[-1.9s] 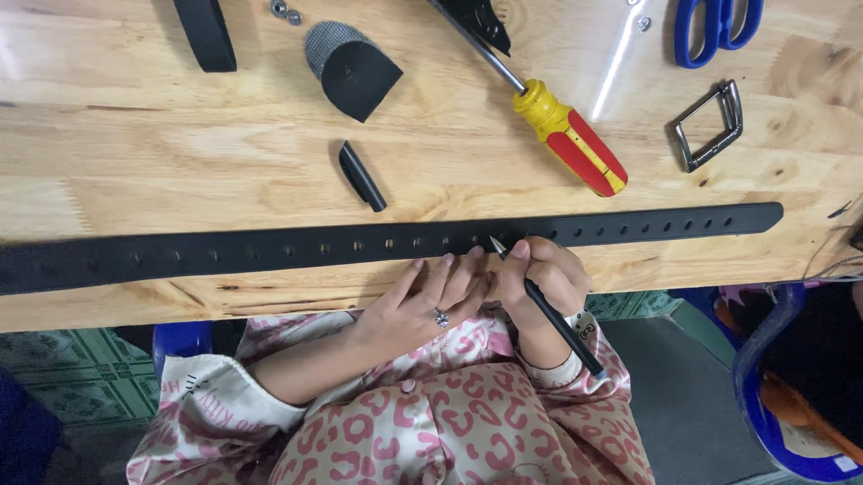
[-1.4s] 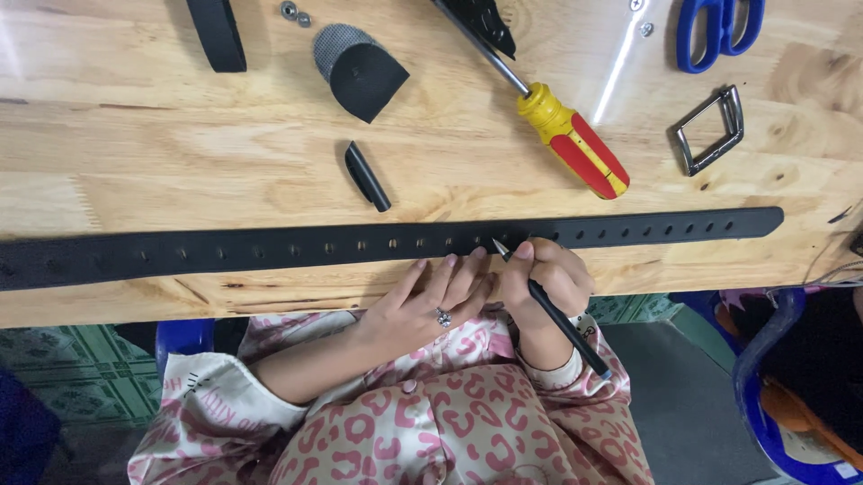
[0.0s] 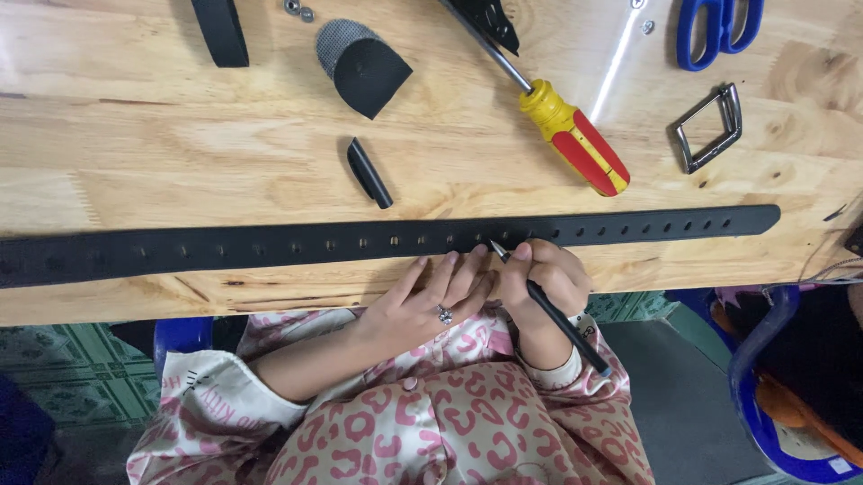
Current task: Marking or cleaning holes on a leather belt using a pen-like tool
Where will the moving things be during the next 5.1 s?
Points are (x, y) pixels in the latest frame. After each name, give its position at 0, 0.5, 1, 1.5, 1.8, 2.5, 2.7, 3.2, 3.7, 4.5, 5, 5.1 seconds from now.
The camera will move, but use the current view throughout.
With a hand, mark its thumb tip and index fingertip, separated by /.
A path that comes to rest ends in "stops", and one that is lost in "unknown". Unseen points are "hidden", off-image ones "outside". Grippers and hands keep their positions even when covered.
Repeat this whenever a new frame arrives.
black pen with silver tip: (550, 309) (559, 305) (554, 307) (554, 307) (619, 284) (574, 309) (558, 304) (550, 301) (550, 302) stops
right hand: (526, 239)/(533, 290) (534, 237)/(537, 288) (530, 236)/(533, 287) (531, 237)/(531, 286) (621, 241)/(616, 267) (544, 260)/(542, 288) (522, 251)/(529, 284) (520, 249)/(525, 281) (520, 251)/(524, 280) (526, 254)/(528, 290) stops

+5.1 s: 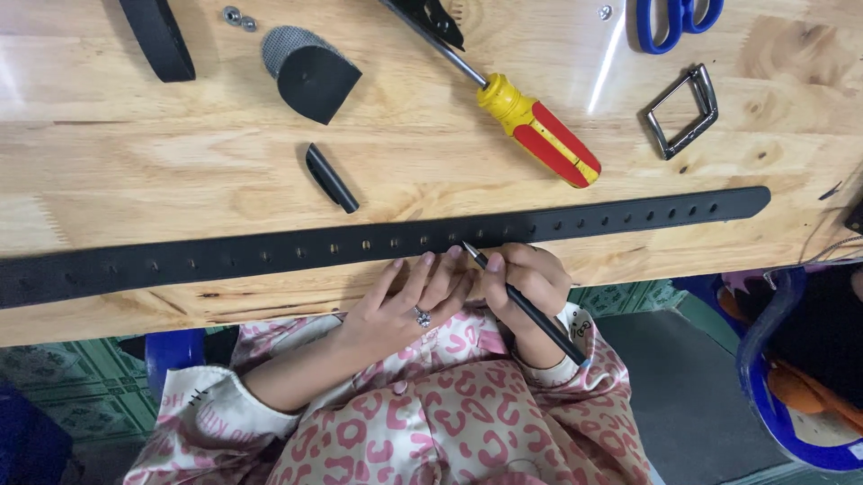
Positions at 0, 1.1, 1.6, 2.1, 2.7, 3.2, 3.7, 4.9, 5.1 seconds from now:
black pen with silver tip: (526, 304) (525, 306) (596, 294) (627, 281) (626, 286) (626, 288) (619, 295) (554, 296) (565, 286)
long black leather belt with holes: (380, 244) (380, 244) (380, 244) (380, 244) (380, 244) (375, 245) (371, 253) (367, 250) (358, 252)
left hand: (443, 296)/(469, 272) (444, 299)/(468, 272) (445, 295)/(469, 271) (459, 310)/(470, 293) (325, 289)/(306, 272) (354, 269)/(329, 251) (368, 282)/(354, 263) (325, 270)/(307, 243) (303, 275)/(275, 245)
right hand: (495, 251)/(503, 288) (497, 250)/(505, 290) (597, 265)/(580, 283) (664, 278)/(642, 259) (665, 283)/(635, 262) (661, 283)/(622, 265) (615, 255)/(622, 261) (529, 267)/(540, 279) (572, 265)/(536, 262)

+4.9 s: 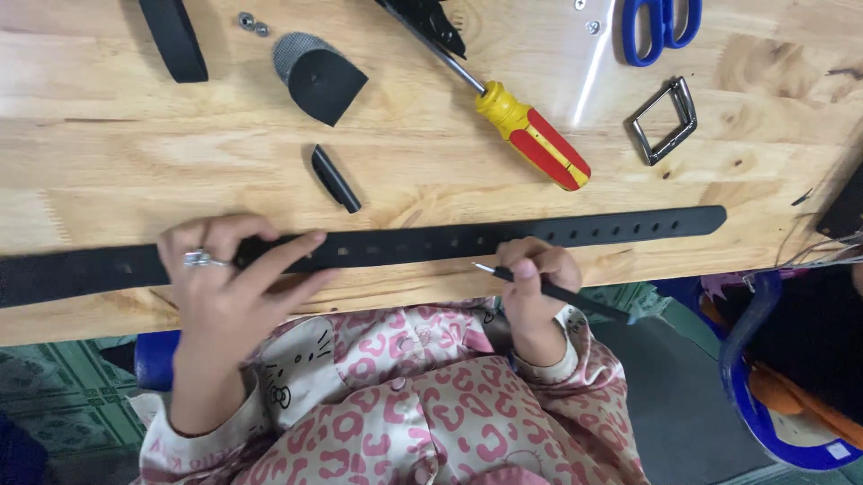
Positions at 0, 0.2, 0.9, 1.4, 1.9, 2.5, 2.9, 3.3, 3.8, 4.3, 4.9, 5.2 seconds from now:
black pen with silver tip: (554, 291) (565, 280) (541, 280) (510, 304) (519, 296) (504, 300) (504, 300) (501, 301) (511, 296) (523, 294) (506, 298) (504, 298)
long black leather belt with holes: (372, 249) (364, 251) (349, 247) stops
left hand: (336, 265)/(320, 238) (314, 270)/(289, 240) (323, 266)/(291, 240) stops
right hand: (531, 263)/(540, 275) (572, 260)/(537, 258) (519, 252)/(532, 249) (474, 250)/(492, 277) (483, 250)/(500, 277) (472, 247)/(492, 279) (470, 247)/(490, 279) (467, 247)/(488, 280) (477, 246)/(495, 276) (491, 245)/(510, 275) (471, 246)/(490, 278) (470, 246)/(491, 277)

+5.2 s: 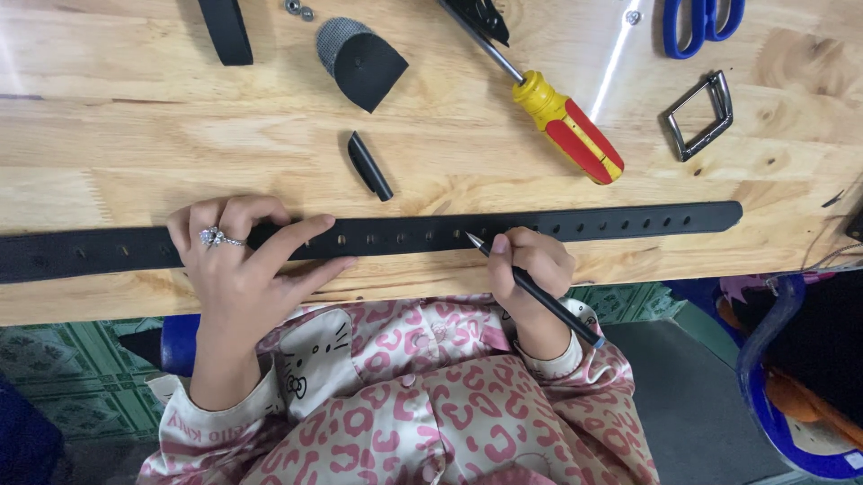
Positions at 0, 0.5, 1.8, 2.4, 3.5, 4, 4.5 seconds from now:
black pen with silver tip: (535, 290) (532, 291) (544, 292) (538, 293) (554, 299) (536, 296) (530, 298)
right hand: (502, 237)/(521, 269) (500, 236)/(519, 272) (516, 238)/(531, 271) (508, 237)/(525, 274) (523, 248)/(533, 276) (505, 241)/(525, 279) (502, 242)/(519, 279)

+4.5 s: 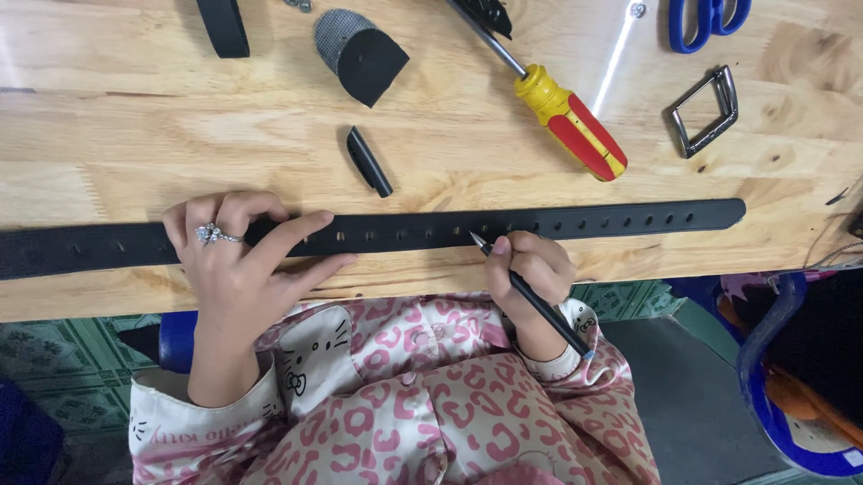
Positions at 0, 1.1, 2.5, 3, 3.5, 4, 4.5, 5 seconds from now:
right hand: (503, 239)/(520, 276) (507, 264)/(514, 267) (507, 251)/(522, 272) stops

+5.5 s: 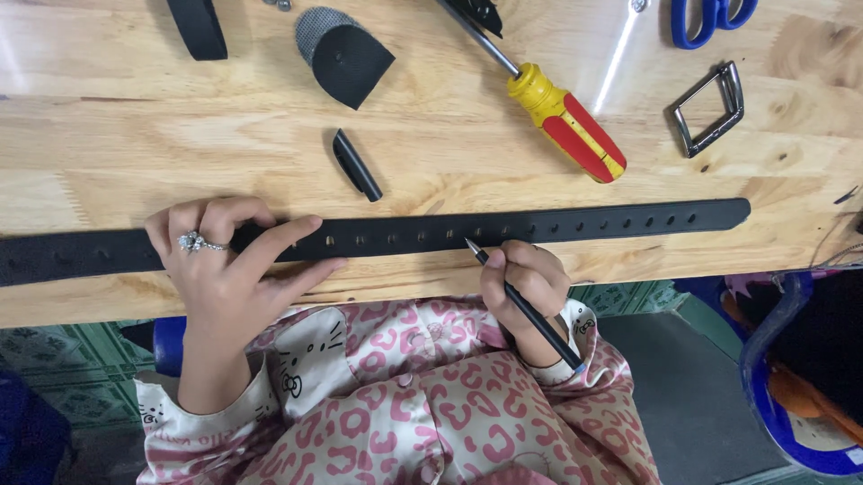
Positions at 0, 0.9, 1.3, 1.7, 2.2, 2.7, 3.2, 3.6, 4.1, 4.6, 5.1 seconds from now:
black pen with silver tip: (525, 307) (524, 304) (525, 305) (593, 272) (655, 283) (654, 285) (657, 285) (646, 291) (579, 288) (559, 300) (547, 302)
right hand: (497, 253)/(511, 282) (493, 252)/(508, 277) (496, 254)/(510, 281) (613, 263)/(602, 282) (688, 276)/(656, 264) (684, 273)/(651, 267) (690, 280)/(653, 267) (659, 264)/(643, 264) (577, 254)/(562, 261) (529, 248)/(546, 276) (521, 249)/(543, 280)

